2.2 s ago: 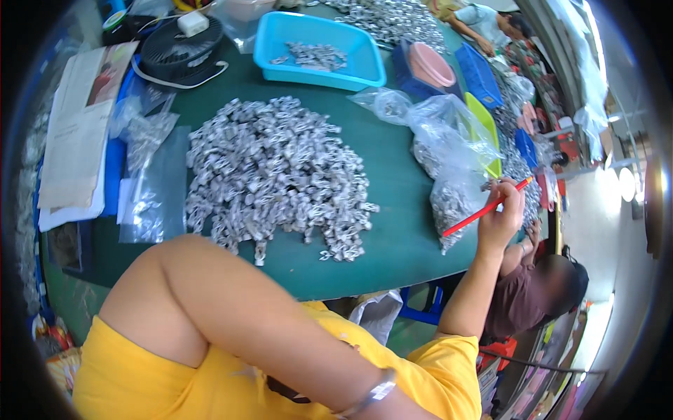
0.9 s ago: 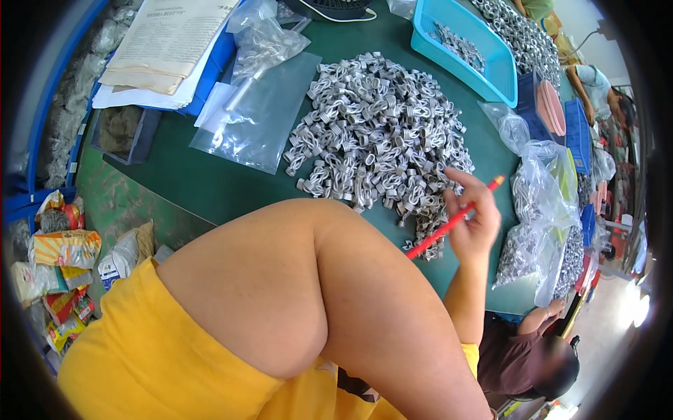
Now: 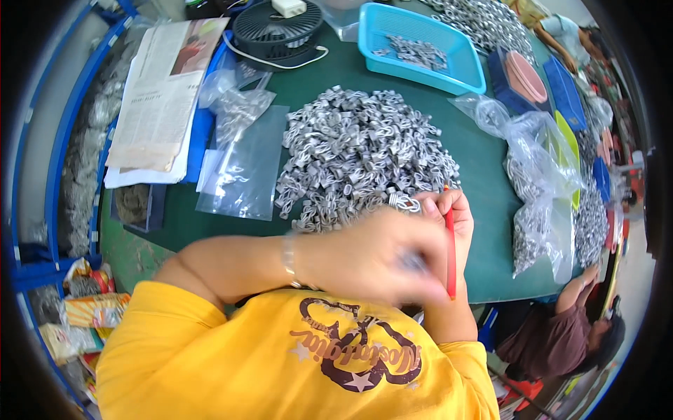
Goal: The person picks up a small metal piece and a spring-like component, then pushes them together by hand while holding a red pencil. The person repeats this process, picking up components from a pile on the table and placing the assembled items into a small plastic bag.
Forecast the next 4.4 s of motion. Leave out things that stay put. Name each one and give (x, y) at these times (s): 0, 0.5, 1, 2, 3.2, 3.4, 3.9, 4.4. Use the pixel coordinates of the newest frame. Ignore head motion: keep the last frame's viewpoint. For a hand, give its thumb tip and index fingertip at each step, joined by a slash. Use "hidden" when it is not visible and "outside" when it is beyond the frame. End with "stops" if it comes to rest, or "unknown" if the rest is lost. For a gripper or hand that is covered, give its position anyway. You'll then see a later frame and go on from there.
red pencil: (450, 244) (405, 263) (398, 260) (394, 230) (395, 265) (390, 274) (403, 235) (401, 266)
handful of silver metal clasps: (412, 262) (319, 220) (323, 223) (314, 216) (326, 230) (334, 237) (315, 226) (331, 232)
silver metal clasp: (405, 202) (361, 226) (372, 223) hidden hidden hidden hidden hidden
silver metal clasp: hidden hidden hidden (375, 198) (368, 224) (344, 232) hidden hidden
left hand: (433, 303)/(424, 286) (350, 233)/(352, 215) (353, 231)/(358, 213) (335, 211)/(340, 201) (350, 228)/(358, 218) (343, 212)/(357, 208) (342, 219)/(343, 207) (357, 241)/(360, 225)
right hand: (431, 201)/(442, 207) (383, 226)/(401, 227) (382, 236)/(417, 232) (386, 204)/(404, 211) (373, 243)/(411, 246) (382, 236)/(405, 249) (394, 223)/(415, 221) (385, 243)/(414, 241)

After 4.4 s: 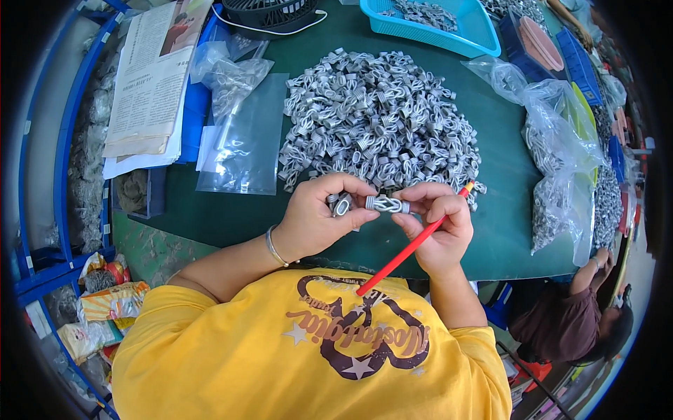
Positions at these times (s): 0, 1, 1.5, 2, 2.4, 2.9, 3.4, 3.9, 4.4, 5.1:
red pencil: (416, 240) (417, 241) (410, 244) (413, 203) (405, 202) (435, 235) (411, 236) (403, 251) (428, 209) (434, 248)
silver metal clasp: hidden hidden hidden hidden hidden (385, 198) (383, 202) (369, 205) hidden hidden
left hand: (368, 213)/(371, 196) (370, 219)/(371, 199) (371, 200)/(378, 193) (355, 196)/(366, 180) (369, 213)/(371, 197) (367, 209)/(368, 193) (368, 212)/(370, 194) (364, 184)/(382, 186) (364, 201)/(363, 191) (374, 218)/(375, 199)
right hand: (399, 215)/(430, 213) (400, 210)/(424, 206) (392, 220)/(426, 223) (412, 186)/(428, 187) (409, 184)/(418, 186) (416, 190)/(439, 192) (393, 208)/(421, 203) (382, 227)/(412, 230) (417, 192)/(445, 194) (414, 213)/(439, 212)

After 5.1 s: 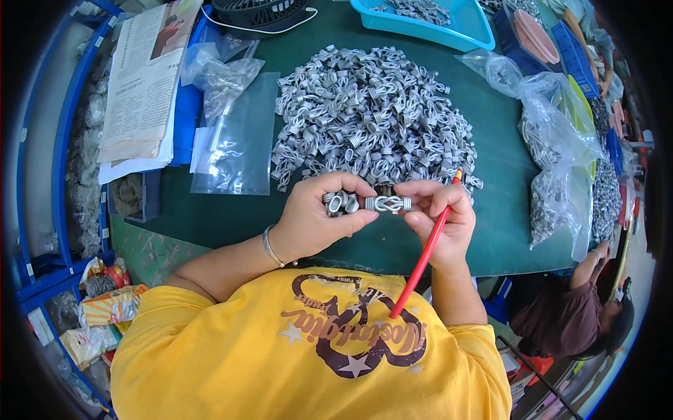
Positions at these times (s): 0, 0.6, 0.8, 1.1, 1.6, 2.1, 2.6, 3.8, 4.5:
red pencil: (430, 246) (422, 238) (416, 241) (450, 233) (414, 209) (420, 234) (433, 238) (410, 238) (495, 214)
handful of silver metal clasps: (340, 203) (337, 199) (340, 200) (344, 199) (336, 203) (353, 205) (342, 201) (345, 200) (441, 177)
silver metal clasp: (388, 204) (392, 198) (389, 198) (360, 195) hidden hidden hidden hidden hidden
left hand: (369, 216)/(370, 197) (370, 211)/(372, 194) (369, 204)/(370, 192) (352, 186)/(364, 172) (362, 205)/(355, 193) (378, 216)/(378, 191) (370, 212)/(369, 195) (368, 195)/(378, 182) (346, 148)/(402, 163)
right hand: (409, 210)/(435, 209) (404, 210)/(438, 205) (399, 215)/(434, 216) (440, 190)/(464, 201) (410, 196)/(420, 193) (405, 193)/(430, 196) (414, 193)/(430, 194) (389, 209)/(427, 209) (458, 166)/(468, 159)

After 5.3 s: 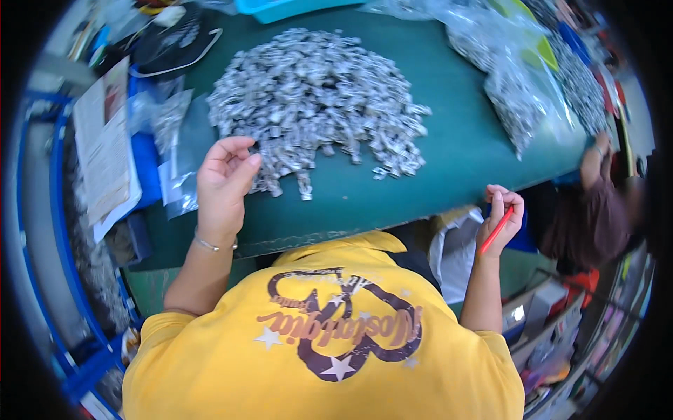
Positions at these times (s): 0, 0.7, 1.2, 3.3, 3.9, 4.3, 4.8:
red pencil: (497, 228) (336, 197) (348, 170) (470, 63) (326, 171) (338, 173) (366, 155)
silver metal clasp: hidden hidden hidden hidden (294, 164) (301, 154) outside
left hand: (255, 159)/(248, 140) (286, 195)/(264, 177) (307, 195)/(289, 180) (288, 227)/(275, 197) (298, 189)/(283, 176) (294, 170)/(296, 163) (246, 6)/outside
right hand: (492, 193)/(498, 199) (327, 198)/(324, 187) (326, 150)/(339, 145) (460, 24)/(476, 31) (310, 161)/(320, 150) (312, 154)/(327, 138) (343, 122)/(363, 116)

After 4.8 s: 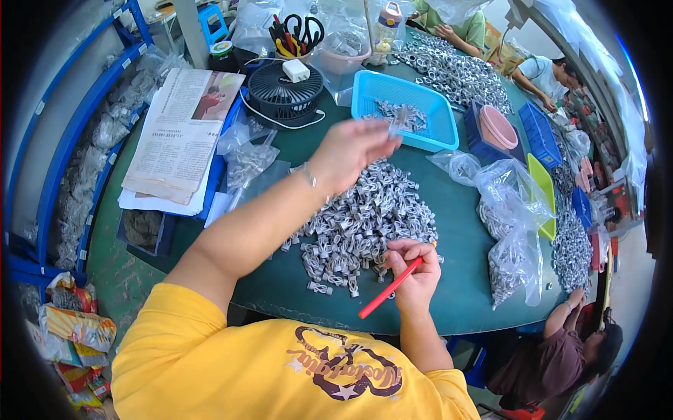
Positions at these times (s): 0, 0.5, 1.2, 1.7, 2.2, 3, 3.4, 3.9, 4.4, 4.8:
red pencil: (397, 281) (402, 288) (379, 279) (395, 291) (391, 291) (387, 292) (388, 288) (370, 254) (392, 278) (393, 284)
silver metal clasp: hidden hidden (367, 250) (370, 257) (368, 260) (361, 266) (367, 259) (317, 257) (325, 246) (324, 248)
left hand: (379, 132)/(385, 128) (340, 199)/(337, 185) (354, 248)/(359, 244) (352, 266)/(355, 252) (350, 268)/(352, 256) (350, 270)/(354, 255) (349, 267)/(353, 251) (328, 230)/(338, 242) (351, 260)/(349, 237) (351, 260)/(349, 245)
right hand: (392, 253)/(408, 255) (399, 258)/(414, 259) (367, 260)/(388, 254) (380, 265)/(401, 260) (378, 265)/(398, 263) (373, 271)/(390, 266) (376, 269)/(402, 263) (369, 237)/(377, 238) (378, 242)/(395, 245) (381, 247)/(394, 250)

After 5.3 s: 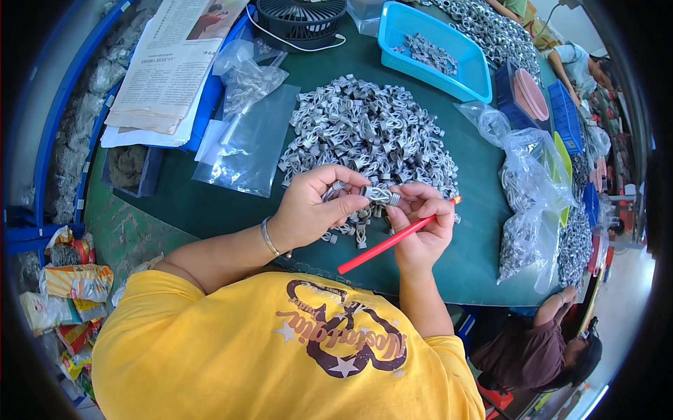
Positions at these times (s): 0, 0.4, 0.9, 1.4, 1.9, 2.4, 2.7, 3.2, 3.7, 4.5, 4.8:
red pencil: (399, 236) (392, 239) (366, 183) (397, 231) (407, 238) (400, 236) (379, 254) (384, 197) (400, 239) (397, 242) (395, 241)
silver metal clasp: hidden hidden hidden (374, 187) (369, 198) (378, 197) (347, 209) hidden hidden hidden hidden
left hand: (364, 203)/(364, 188) (359, 197)/(367, 192) (332, 170)/(330, 170) (359, 197)/(362, 180) (359, 208)/(358, 189) (359, 208)/(360, 189) (349, 192)/(365, 194) (343, 192)/(342, 188) (354, 212)/(354, 193) (355, 216)/(355, 202) (356, 217)/(358, 198)
right hand: (388, 210)/(417, 210) (377, 213)/(416, 215) (361, 171)/(377, 167) (387, 194)/(409, 202) (394, 199)/(409, 199) (387, 209)/(420, 207) (370, 215)/(391, 225) (381, 181)/(394, 182) (386, 204)/(408, 205) (385, 214)/(406, 214) (383, 216)/(409, 216)

